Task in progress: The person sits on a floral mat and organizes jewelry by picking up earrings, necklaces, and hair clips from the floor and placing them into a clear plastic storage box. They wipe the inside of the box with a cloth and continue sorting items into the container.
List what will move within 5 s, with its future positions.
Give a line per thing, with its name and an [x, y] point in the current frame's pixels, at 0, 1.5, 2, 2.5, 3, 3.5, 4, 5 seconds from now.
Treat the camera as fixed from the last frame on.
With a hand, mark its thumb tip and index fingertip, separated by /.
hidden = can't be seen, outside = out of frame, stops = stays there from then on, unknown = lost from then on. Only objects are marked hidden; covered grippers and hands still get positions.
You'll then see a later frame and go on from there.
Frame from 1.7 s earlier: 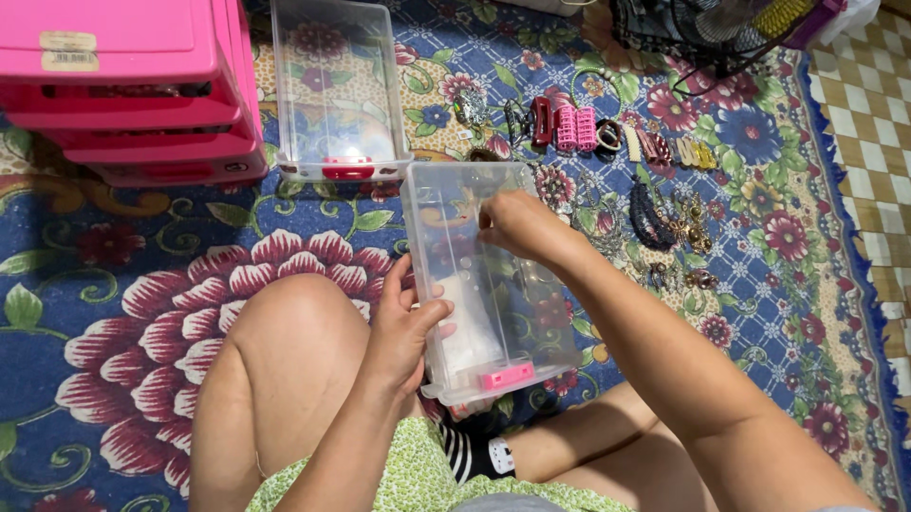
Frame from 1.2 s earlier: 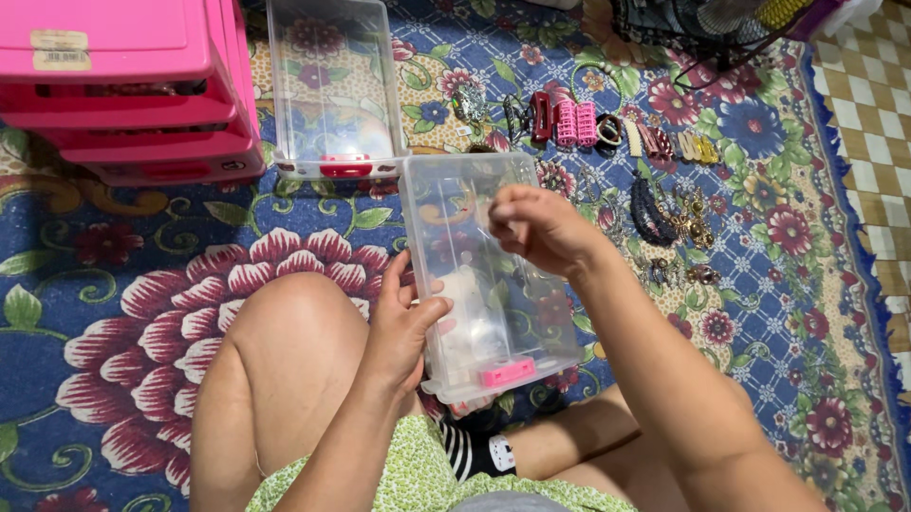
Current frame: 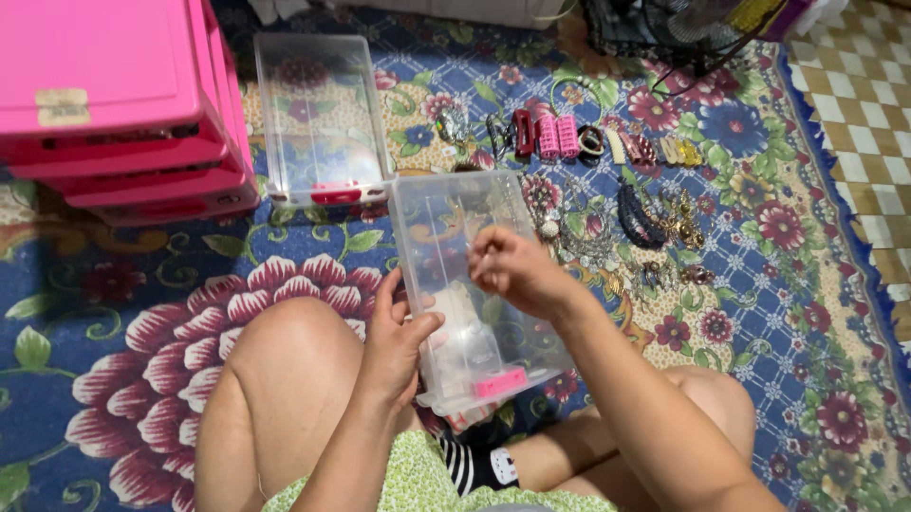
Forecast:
small earring: [481, 255] [487, 139] [473, 140] [474, 133] [467, 136] [442, 134] [441, 132] hidden
left hand: [437, 321]/[408, 270] [431, 320]/[393, 279] [434, 321]/[397, 279] [433, 320]/[398, 280] [432, 319]/[395, 279] [431, 319]/[396, 280] [430, 320]/[393, 279] [445, 301]/[420, 264]
right hand: [477, 270]/[478, 260] [493, 143]/[489, 141] [477, 143]/[477, 138] [477, 136]/[477, 138] [469, 147]/[473, 136] [453, 158]/[456, 141] [450, 140]/[445, 137] [559, 330]/[550, 293]

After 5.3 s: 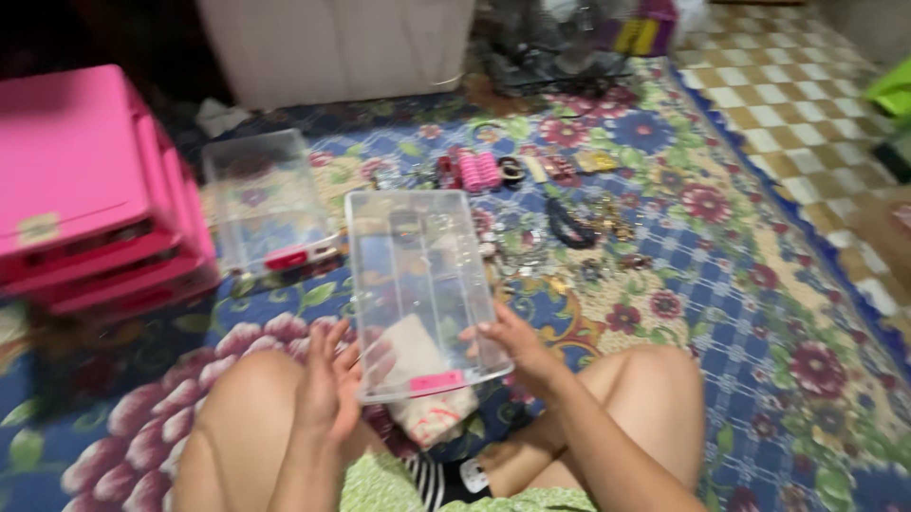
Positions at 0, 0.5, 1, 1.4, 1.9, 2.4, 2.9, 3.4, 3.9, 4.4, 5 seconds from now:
clear plastic drawer with pink handle: [421, 296] [589, 250] [712, 260] [879, 241] [885, 247] [489, 259] [412, 318] [415, 225] [455, 200] [514, 236] [540, 234]
white cloth with red print: [424, 381] [424, 381] [424, 381] [424, 381] [424, 381] [424, 381] [409, 390] [413, 336] [569, 333] [561, 207] [579, 196]
left hand: [319, 333]/[349, 321] [343, 355]/[355, 347] [356, 361]/[356, 360] [373, 354]/[373, 354] [412, 377]/[411, 368] [429, 285]/[414, 262] [365, 320]/[348, 265] [352, 207]/[336, 169] [409, 169]/[381, 132] [464, 220]/[423, 144] [467, 229]/[444, 145]
right hand: [484, 326]/[472, 305] [643, 295]/[620, 286] [754, 295]/[756, 288] [868, 294]/[903, 272] [870, 283]/outside [566, 304]/[550, 266] [414, 366]/[416, 351] [438, 339]/[449, 327] [577, 322]/[563, 301] [493, 154]/[560, 105] [520, 112]/[539, 78]

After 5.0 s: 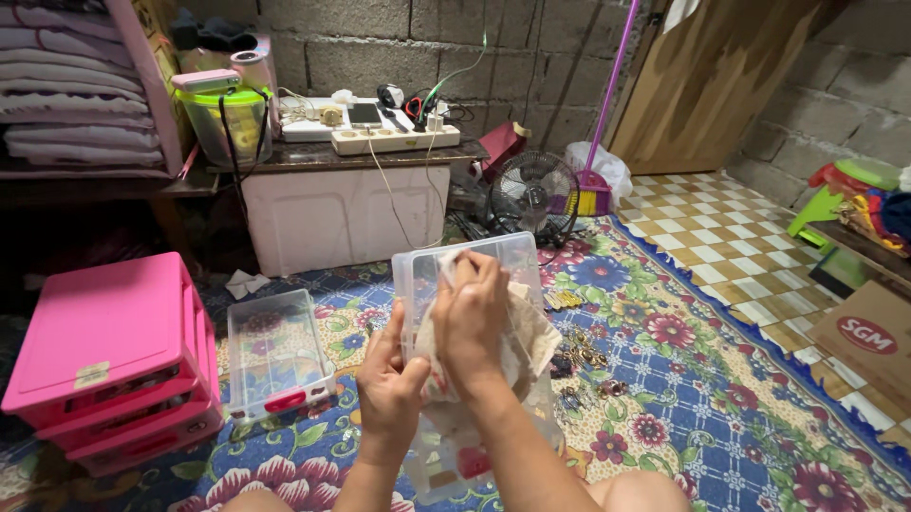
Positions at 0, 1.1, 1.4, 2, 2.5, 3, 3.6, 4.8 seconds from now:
clear plastic drawer with pink handle: [477, 363] [473, 360] [457, 360] [457, 361] [448, 363] [433, 374] [419, 370] [394, 345]
white cloth with red print: [491, 330] [479, 322] [474, 336] [456, 395] [439, 353] [427, 338] [424, 319] [418, 391]
left hand: [421, 363]/[401, 306] [416, 331]/[399, 292] [398, 331]/[386, 294] [414, 341]/[397, 298] [404, 342]/[383, 296] [395, 355]/[371, 313] [389, 360]/[367, 318] [364, 359]/[329, 325]
right hand: [446, 280]/[455, 259] [413, 308]/[419, 258] [410, 343]/[402, 318] [430, 481]/[417, 470] [431, 322]/[423, 289] [435, 326]/[414, 297] [415, 315]/[420, 280] [432, 366]/[420, 325]

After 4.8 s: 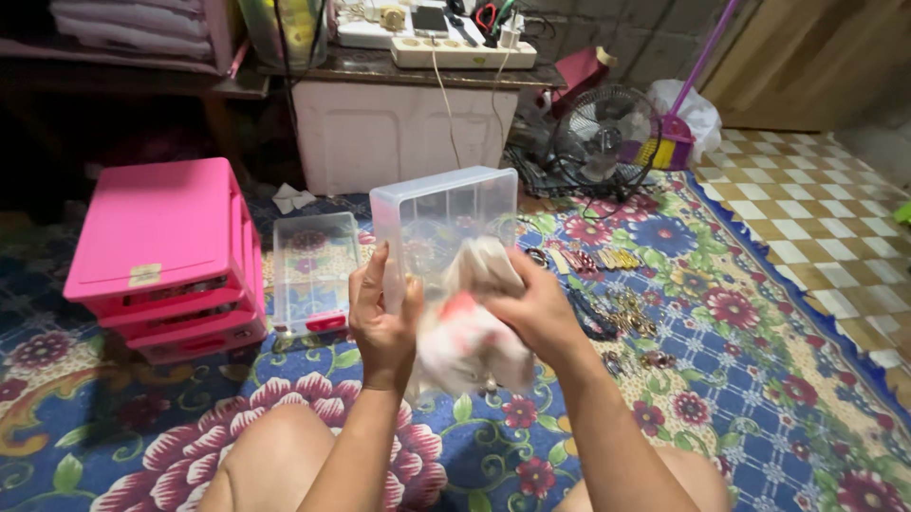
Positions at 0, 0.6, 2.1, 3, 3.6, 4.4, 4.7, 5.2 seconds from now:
clear plastic drawer with pink handle: [448, 273] [455, 266] [499, 266] [470, 255] [489, 253] [471, 257] [435, 293] [449, 339]
white cloth with red print: [473, 324] [467, 312] [529, 298] [541, 428] [491, 332] [537, 485] [592, 378] [508, 327]
left hand: [416, 283]/[384, 242] [423, 287]/[382, 244] [484, 264]/[480, 205] [437, 258]/[432, 199] [435, 257]/[419, 211] [418, 257]/[401, 209] [375, 275]/[359, 227] [390, 303]/[378, 265]
right hand: [486, 301]/[477, 256] [485, 280]/[476, 239] [488, 326]/[481, 310] [504, 404]/[491, 396] [428, 369]/[419, 367] [484, 451]/[474, 442] [595, 344]/[567, 306] [475, 287]/[489, 234]

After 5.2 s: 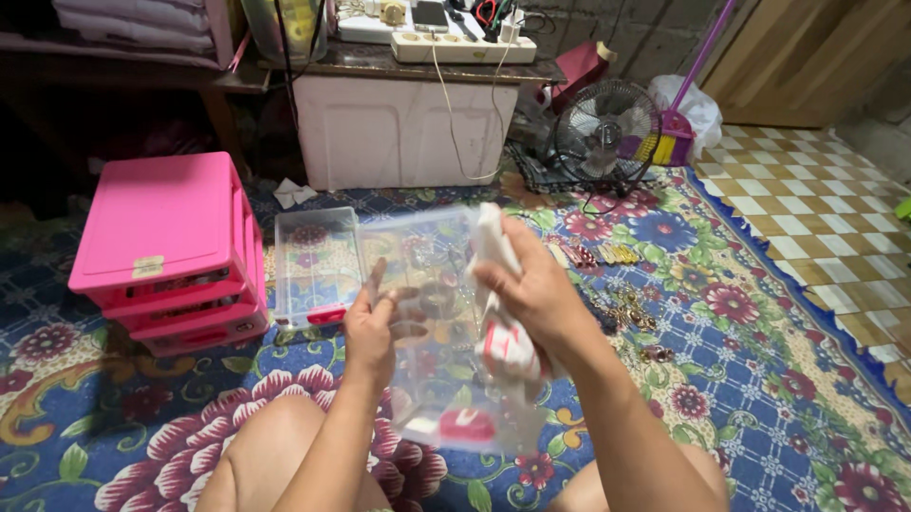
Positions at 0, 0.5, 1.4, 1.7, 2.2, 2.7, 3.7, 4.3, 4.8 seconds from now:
clear plastic drawer with pink handle: [448, 327] [420, 311] [439, 354] [432, 345] [416, 368] [432, 378] [428, 374] [407, 295] [417, 313]
white cloth with red print: [505, 313] [528, 440] [520, 334] [596, 396] [518, 371] [527, 383] [484, 368] [452, 477] [430, 449]
left hand: [391, 292]/[379, 255] [371, 281]/[360, 249] [396, 347]/[412, 301] [386, 339]/[406, 288] [453, 358]/[463, 343] [384, 369]/[366, 278] [379, 340]/[387, 294] [300, 320]/[298, 308] [363, 367]/[348, 367]
right hand: [473, 273]/[487, 223] [531, 440]/[509, 367] [555, 384]/[507, 337] [612, 390]/[574, 355] [514, 409]/[481, 318] [529, 416]/[511, 345] [486, 405]/[470, 378] [443, 419]/[449, 417] [468, 386]/[456, 397]

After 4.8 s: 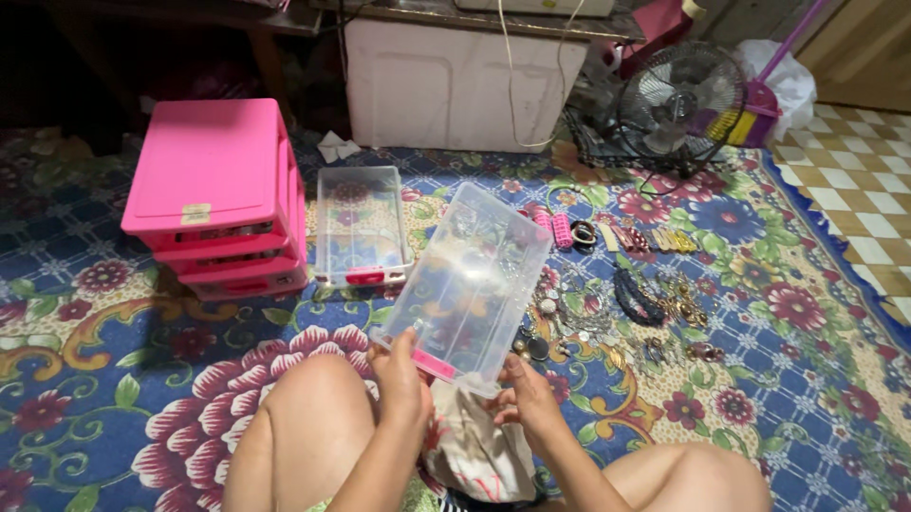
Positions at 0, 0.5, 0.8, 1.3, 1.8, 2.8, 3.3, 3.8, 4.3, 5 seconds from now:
clear plastic drawer with pink handle: [467, 284] [446, 274] [395, 204] [361, 175] [356, 181] [348, 184] stops
left hand: [407, 332]/[393, 330] [436, 348]/[437, 348] [389, 272]/[394, 274] [362, 230]/[366, 231] [367, 231]/[364, 230] [283, 238]/[288, 245] [192, 248]/[199, 247] [201, 233]/[212, 225] [195, 244]/[199, 235] [234, 281]/[233, 281]
right hand: [511, 361]/[496, 369] [483, 342]/[484, 325] [469, 326]/[469, 309] [454, 362]/[450, 363] [455, 367]/[451, 362] [465, 356]/[461, 348] [476, 368]/[474, 358] [484, 377]/[482, 366] stops

